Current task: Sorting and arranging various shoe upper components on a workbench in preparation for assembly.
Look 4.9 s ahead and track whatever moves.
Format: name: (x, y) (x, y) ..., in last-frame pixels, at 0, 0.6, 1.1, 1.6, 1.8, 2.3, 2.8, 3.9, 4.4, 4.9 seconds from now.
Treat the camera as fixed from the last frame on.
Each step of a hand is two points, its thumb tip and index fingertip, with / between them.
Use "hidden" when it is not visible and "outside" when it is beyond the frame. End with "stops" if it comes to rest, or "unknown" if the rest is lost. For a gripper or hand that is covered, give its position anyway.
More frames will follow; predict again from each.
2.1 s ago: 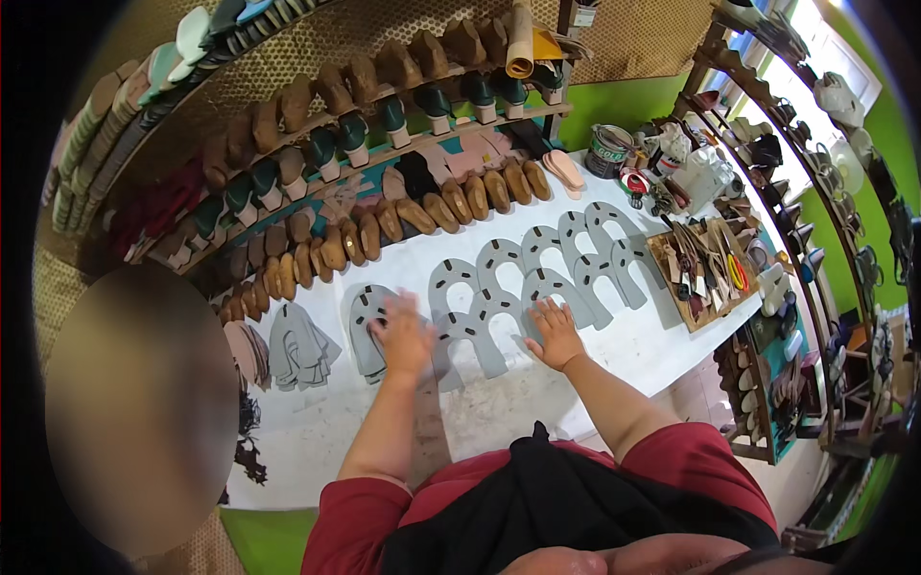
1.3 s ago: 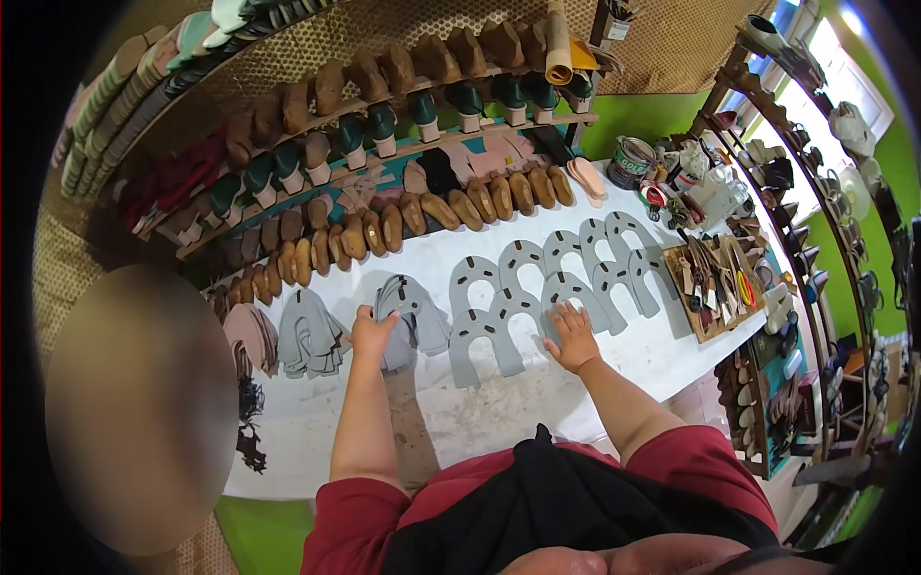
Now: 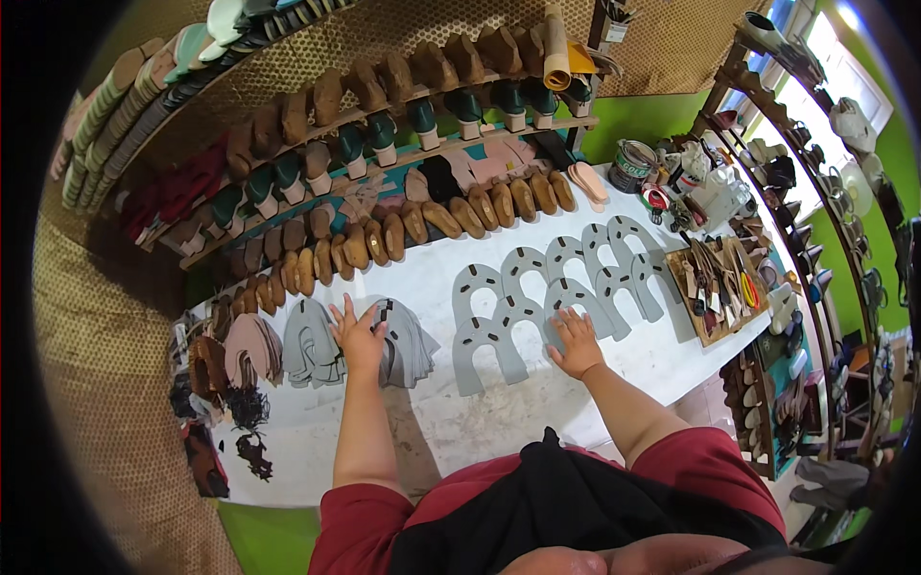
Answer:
grey U-shaped shoe upper: (394, 319) (410, 355) (512, 394) (588, 426) (608, 421) (597, 434) (541, 463) (498, 389) (493, 371) (492, 377)
grey U-shaped shoe upper: hidden (412, 361) (533, 422) (624, 447) (645, 442) (631, 456) (561, 489) (581, 371) (568, 354) (572, 366)
left hand: (384, 329)/(374, 308) (402, 349)/(399, 346) (506, 390)/(503, 379) (567, 396)/(570, 394) (582, 392)/(587, 389) (566, 395)/(576, 393) (513, 417)/(525, 414) (475, 375)/(474, 370) (471, 361)/(471, 355) (513, 397)/(507, 364)
right hand: (551, 349)/(555, 320) (549, 346)/(554, 319) (529, 392)/(522, 370) (592, 403)/(587, 398) (610, 397)/(604, 391) (596, 408)/(591, 401) (542, 432)/(534, 426) (565, 348)/(563, 345) (557, 338)/(556, 335) (542, 373)/(543, 338)

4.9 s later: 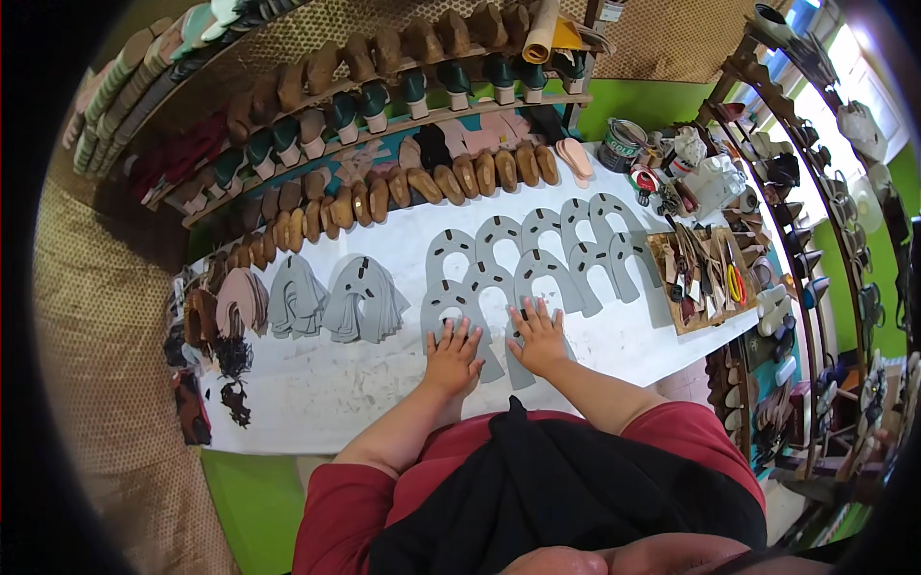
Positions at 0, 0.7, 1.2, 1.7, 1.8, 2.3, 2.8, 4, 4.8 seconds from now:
grey U-shaped shoe upper: hidden hidden (368, 280) (419, 329) (435, 343) (494, 399) (619, 354) (670, 292) (670, 292)
grey U-shaped shoe upper: hidden hidden hidden hidden (432, 340) (485, 390) (523, 367) (553, 353) (665, 313)
left hand: (480, 364)/(477, 331) (363, 292)/(362, 267) (355, 285)/(348, 276) unknown

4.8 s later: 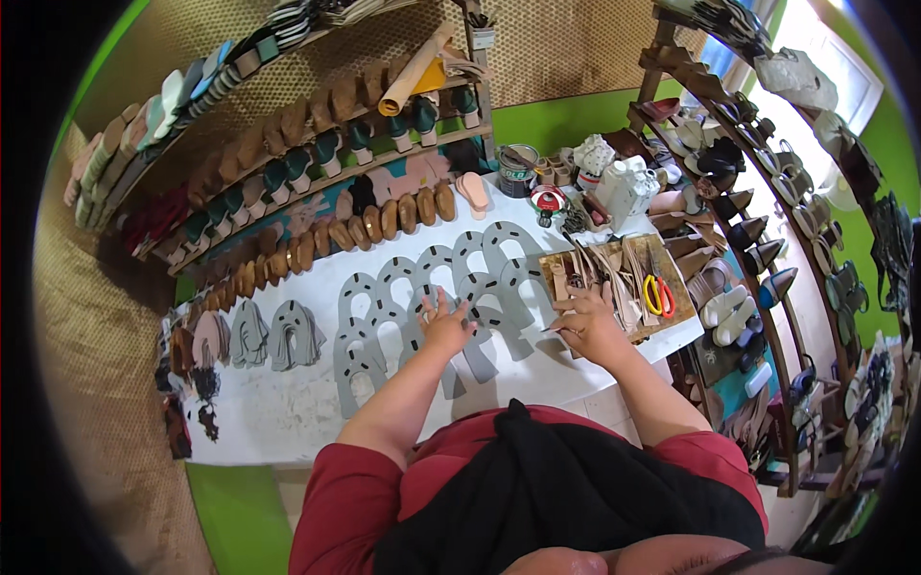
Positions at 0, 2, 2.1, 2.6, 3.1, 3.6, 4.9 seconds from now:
grey U-shaped shoe upper: (491, 299) (496, 379) (494, 375) (473, 335) stops
grey U-shaped shoe upper: (541, 335) (542, 367) (538, 367) (535, 390) (530, 354) (524, 324) (525, 320)
left hand: (474, 327)/(466, 305) (491, 371)/(489, 365) (487, 363)/(485, 357) (468, 331)/(465, 318) (481, 377)/(492, 346) (484, 378)/(491, 345) (292, 323)/(282, 307)
right hand: (565, 333)/(557, 331) (567, 367)/(563, 361) (565, 370)/(561, 364) (559, 393)/(556, 387) (533, 346)/(528, 339) (527, 310)/(520, 301) (497, 373)/(505, 341)

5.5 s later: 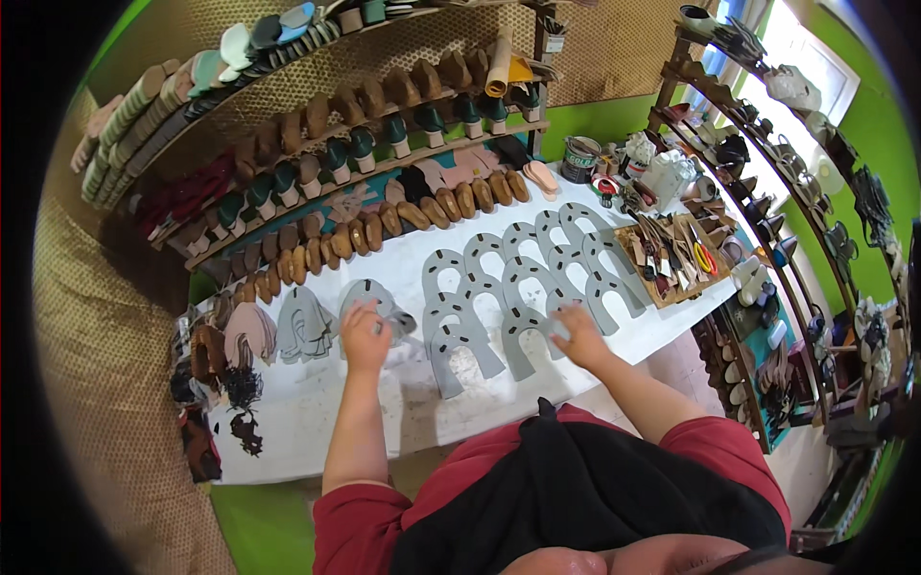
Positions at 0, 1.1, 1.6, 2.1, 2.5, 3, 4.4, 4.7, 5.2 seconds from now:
grey U-shaped shoe upper: (394, 322) (485, 315) (481, 323) stops
grey U-shaped shoe upper: hidden hidden hidden (369, 303) (369, 303) (394, 310) (493, 253) stops
grey U-shaped shoe upper: hidden hidden hidden hidden hidden hidden (371, 300) (390, 294) (431, 277)
left hand: (381, 321)/(378, 323) (468, 326)/(460, 327) (474, 341)/(465, 309) (361, 306)/(349, 291) (363, 310)/(351, 295) (389, 305)/(386, 305) (362, 302)/(357, 295) (380, 297)/(378, 296) (418, 273)/(412, 275)
right hand: (549, 341)/(551, 312) (494, 315)/(495, 301) (487, 339)/(477, 306) unknown

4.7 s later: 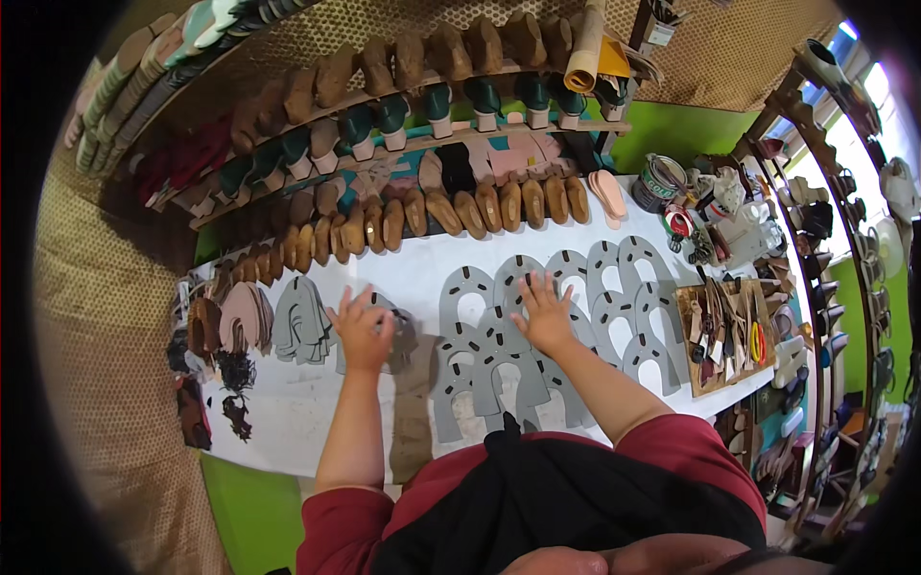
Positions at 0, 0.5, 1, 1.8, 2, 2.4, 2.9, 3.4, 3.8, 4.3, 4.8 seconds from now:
grey U-shaped shoe upper: (394, 325) (445, 321) (443, 290) (460, 292) (452, 297) stops
grey U-shaped shoe upper: hidden hidden hidden hidden hidden (366, 317) (366, 317) (411, 360) (551, 376) (598, 299) (586, 282)
left hand: (385, 317)/(383, 316) (431, 308)/(424, 308) (424, 283)/(416, 283) (437, 314)/(426, 318) (437, 313)/(421, 288) (455, 325)/(445, 292) (374, 329)/(359, 304) (404, 359)/(399, 345) (470, 390)/(464, 360) (510, 377)/(502, 335) (511, 377)/(503, 339)
right hand: (511, 320)/(518, 282) (458, 333)/(468, 296) (461, 315)/(463, 299) (475, 321)/(484, 293) (469, 329)/(472, 294) (459, 340)/(462, 302) (463, 333)/(466, 296) (437, 364)/(425, 329) (568, 364)/(561, 355) (598, 296)/(595, 287) (580, 290)/(583, 264)

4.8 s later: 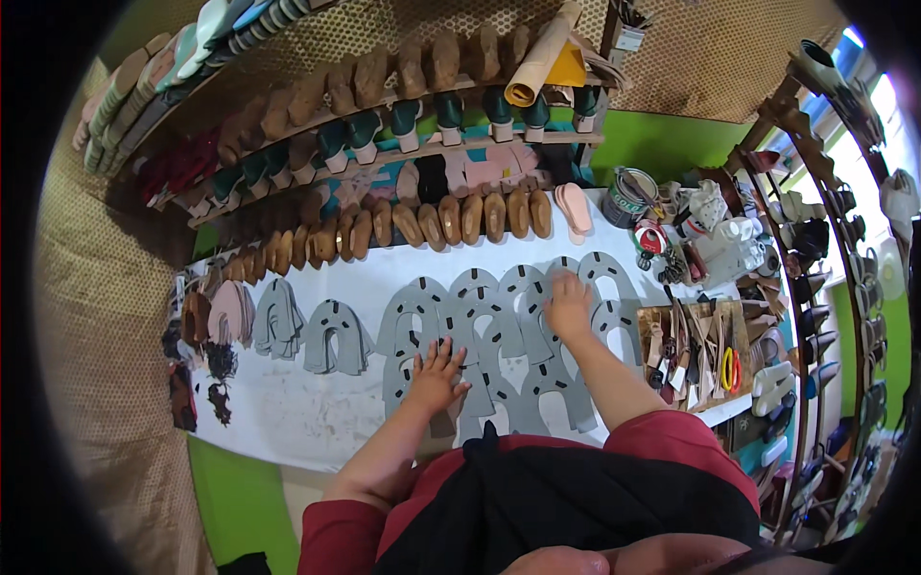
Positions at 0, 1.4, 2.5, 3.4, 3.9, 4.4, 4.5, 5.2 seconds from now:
grey U-shaped shoe upper: (332, 316) (350, 334) (465, 429) (559, 366) (595, 290) (568, 293) hidden hidden
grey U-shaped shoe upper: hidden (350, 336) (460, 429) (470, 375) (475, 375) (484, 367) (498, 373) (605, 332)
left hand: (467, 387)/(462, 349) (341, 326)/(340, 320) (457, 394)/(463, 391) (446, 372)/(446, 371) (438, 372)/(440, 373) (464, 373)/(465, 369) (483, 378)/(483, 374) (559, 379)/(554, 356)
right hand: (544, 306)/(549, 280) (434, 377)/(438, 345) (493, 411)/(471, 411) (578, 353)/(573, 351) (598, 286)/(594, 283) (554, 308)/(555, 277) (539, 353)/(535, 311) (605, 338)/(604, 332)

